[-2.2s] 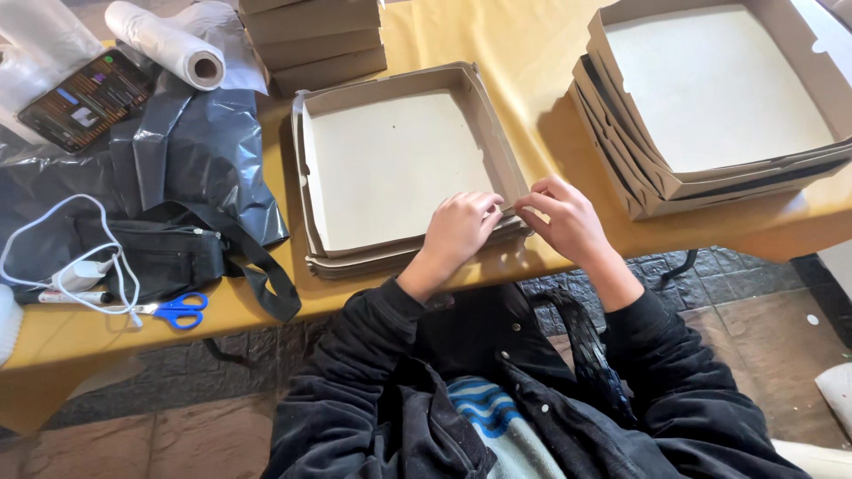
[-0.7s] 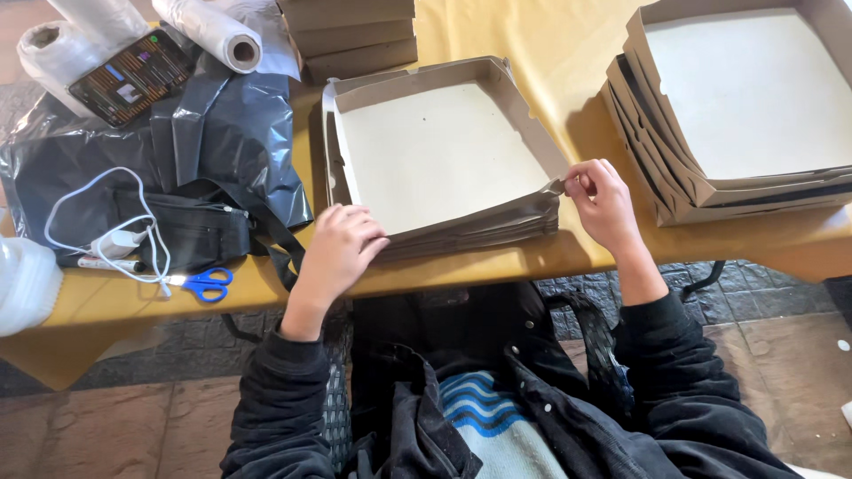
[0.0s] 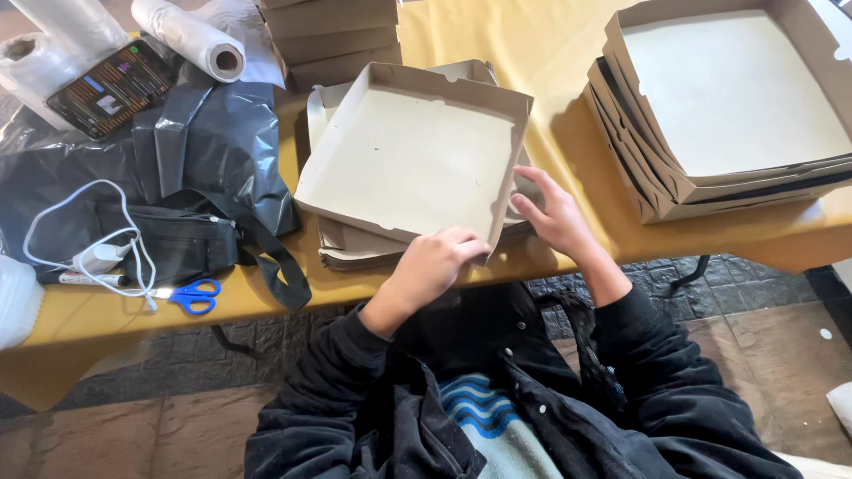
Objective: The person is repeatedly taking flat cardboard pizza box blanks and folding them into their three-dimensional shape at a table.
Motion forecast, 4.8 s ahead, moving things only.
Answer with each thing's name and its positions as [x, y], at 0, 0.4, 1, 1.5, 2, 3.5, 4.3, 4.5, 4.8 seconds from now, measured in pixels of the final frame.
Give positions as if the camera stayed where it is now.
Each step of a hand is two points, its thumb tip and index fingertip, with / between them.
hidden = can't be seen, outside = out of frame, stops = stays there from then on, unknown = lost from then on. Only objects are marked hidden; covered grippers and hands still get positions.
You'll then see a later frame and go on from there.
brown cardboard pizza box tray: [417, 157] [412, 137] [419, 138] [446, 129] [438, 140] [433, 142] [450, 142] [441, 150] [427, 155]
left hand: [471, 255]/[485, 254] [487, 206]/[504, 209] [502, 208]/[506, 197] [357, 196]/[369, 203] [418, 242]/[421, 241] [475, 225]/[472, 211] [385, 229]/[385, 237] [405, 252]/[411, 249] [453, 261]/[460, 258]
right hand: [512, 198]/[515, 167] [502, 228]/[505, 197] [518, 217]/[520, 208] [565, 181]/[568, 173] [546, 177]/[554, 145] [507, 238]/[521, 221] [572, 182]/[574, 171] [564, 175]/[573, 146] [530, 185]/[536, 154]

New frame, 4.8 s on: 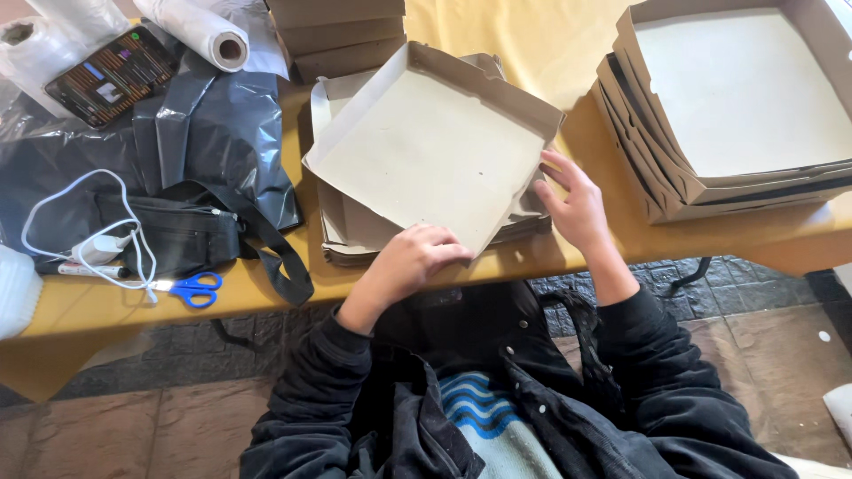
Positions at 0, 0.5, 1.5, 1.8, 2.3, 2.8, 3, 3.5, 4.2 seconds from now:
brown cardboard pizza box tray: [434, 152] [421, 129] [434, 132] [432, 130] [419, 152] [412, 159] [412, 157] [414, 164] [420, 161]
left hand: [458, 260]/[465, 257] [497, 211]/[509, 211] [388, 216]/[385, 216] [367, 216]/[371, 202] [363, 247]/[362, 243] [409, 214]/[395, 196] [411, 223]/[392, 193] [394, 234]/[374, 199] [395, 235]/[375, 196]
right hand: [537, 185]/[545, 153] [512, 215]/[511, 195] [548, 197]/[549, 190] [542, 200]/[544, 193] [542, 198]/[545, 196] [491, 184]/[492, 160] [463, 193]/[461, 162] [487, 217]/[489, 184] [488, 220]/[488, 184]

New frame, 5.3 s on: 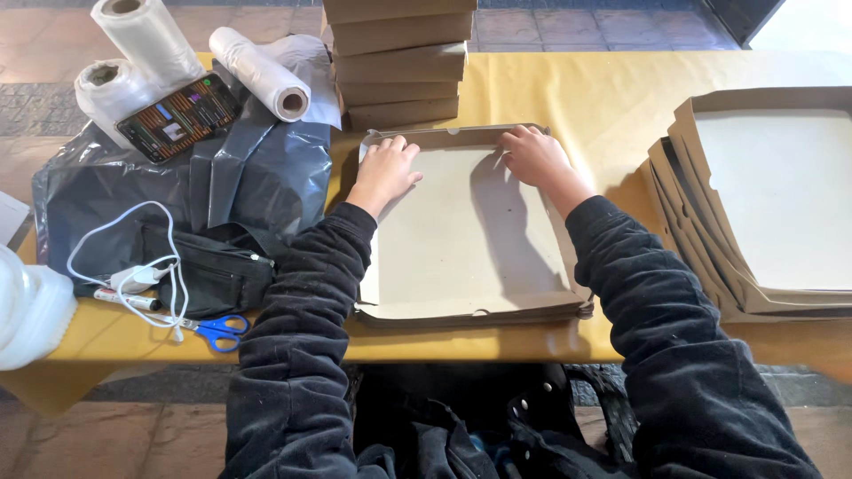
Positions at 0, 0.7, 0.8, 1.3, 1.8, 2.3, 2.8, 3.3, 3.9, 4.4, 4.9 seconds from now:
brown cardboard pizza box tray: [466, 226] [466, 222] [464, 221] [470, 220] [464, 216] [468, 218] [472, 213] [472, 215] [477, 212] stops
left hand: [420, 178]/[415, 156] [421, 174]/[407, 148] [422, 173]/[407, 148] [462, 160]/[457, 148] [532, 140]/[543, 129] [544, 137]/[543, 136] [548, 149]/[537, 127] [548, 155]/[543, 131] [431, 163]/[417, 129] stops
right hand: [505, 157]/[506, 147] [503, 154]/[505, 137] [504, 155]/[503, 139] [570, 134]/[560, 135] [546, 150]/[551, 144] [547, 152]/[551, 145] [557, 158]/[554, 143] [555, 161]/[553, 140] [531, 154]/[532, 131] [520, 157]/[525, 136] [519, 156]/[524, 132]

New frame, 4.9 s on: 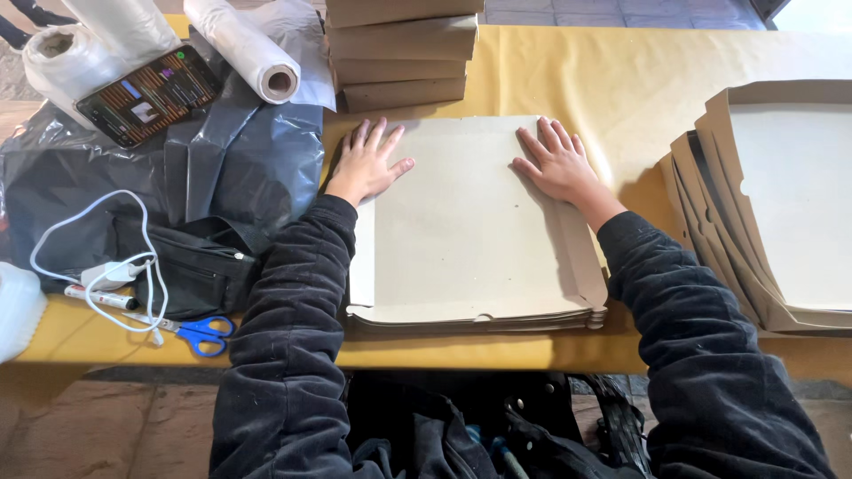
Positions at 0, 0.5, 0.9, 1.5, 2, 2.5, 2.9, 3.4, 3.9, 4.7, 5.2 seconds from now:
brown cardboard pizza box tray: [469, 220] [468, 206] [462, 213] [461, 238] [461, 238] [469, 235] stops
brown cardboard pizza box tray: [819, 200] [819, 200] [819, 200] [819, 200] [819, 200] [819, 200] [819, 200] [839, 205] [836, 189] [843, 194] [806, 169]
left hand: [413, 159]/[402, 129] [414, 152]/[403, 123] [404, 219]/[387, 185] [421, 309]/[395, 260] [419, 309]/[397, 262] [470, 312]/[466, 274] [608, 342]/[620, 309] [687, 354]/[694, 328] [652, 352]/[662, 325] [733, 333]/[781, 295] [684, 350]/[736, 311]
right hand: [511, 159]/[518, 130] [514, 154]/[520, 131] [524, 238]/[527, 205] [523, 308]/[525, 273] [529, 311]/[527, 275] [581, 317]/[585, 292] [752, 312]/[760, 305] [759, 256]/[755, 257] [783, 235]/[778, 240] [797, 239]/[783, 237] outside

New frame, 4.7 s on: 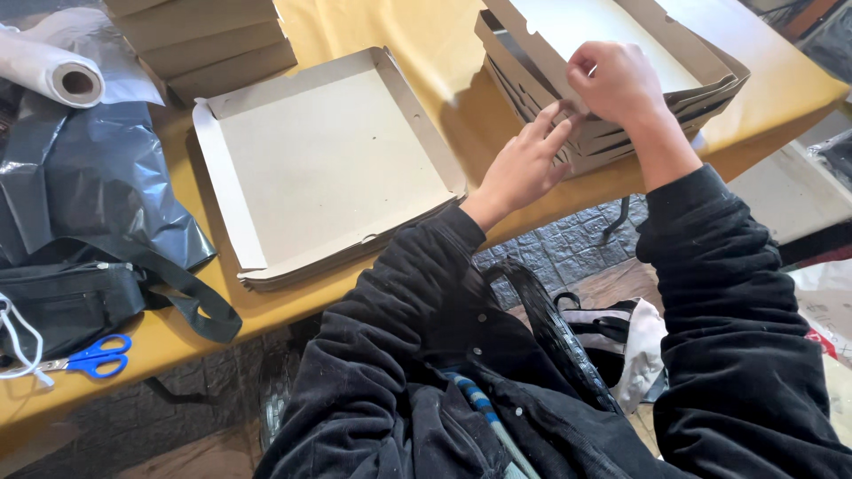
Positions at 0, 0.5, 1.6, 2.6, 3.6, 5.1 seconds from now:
brown cardboard pizza box tray: [612, 33] [566, 14] [339, 158] [342, 157] [335, 164] [335, 166]
left hand: [567, 167]/[581, 117] [529, 189]/[545, 136] [436, 215]/[433, 203] [416, 205]/[415, 188] [263, 246]/[273, 244] [279, 291]/[282, 275]
right hand: [577, 69]/[571, 74] [589, 17]/[592, 27] [438, 207]/[437, 194] [471, 176]/[469, 159] [289, 263]/[285, 257] [468, 179]/[454, 168]

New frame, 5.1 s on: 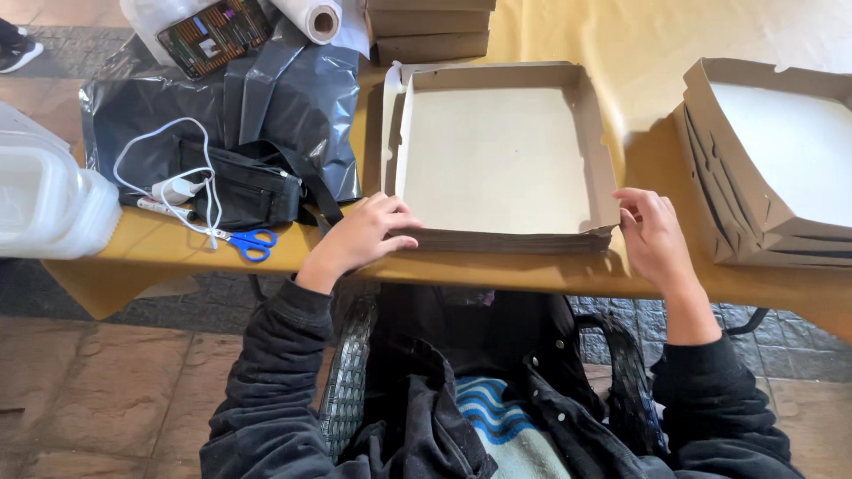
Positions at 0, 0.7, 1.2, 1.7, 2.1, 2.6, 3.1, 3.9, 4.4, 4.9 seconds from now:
brown cardboard pizza box tray: [499, 154] [512, 167] [526, 160] [523, 132] [520, 129] [511, 129] [505, 136] [482, 145] [482, 153] [485, 157]
left hand: [416, 244]/[422, 232] [471, 266]/[472, 258] [548, 280]/[545, 272] [590, 235]/[592, 218] [583, 218]/[587, 209] [533, 219]/[520, 209] [444, 215]/[434, 208] [404, 201]/[414, 209] [419, 216]/[406, 199] [409, 235]/[404, 203]
right hand: [628, 214]/[616, 198] [639, 198]/[647, 175] [617, 218]/[652, 182] [592, 237]/[597, 217] [592, 232]/[596, 214] [609, 230]/[608, 222] [613, 225]/[611, 220] [465, 236]/[458, 226] [452, 263]/[441, 245] [471, 273]/[467, 237]

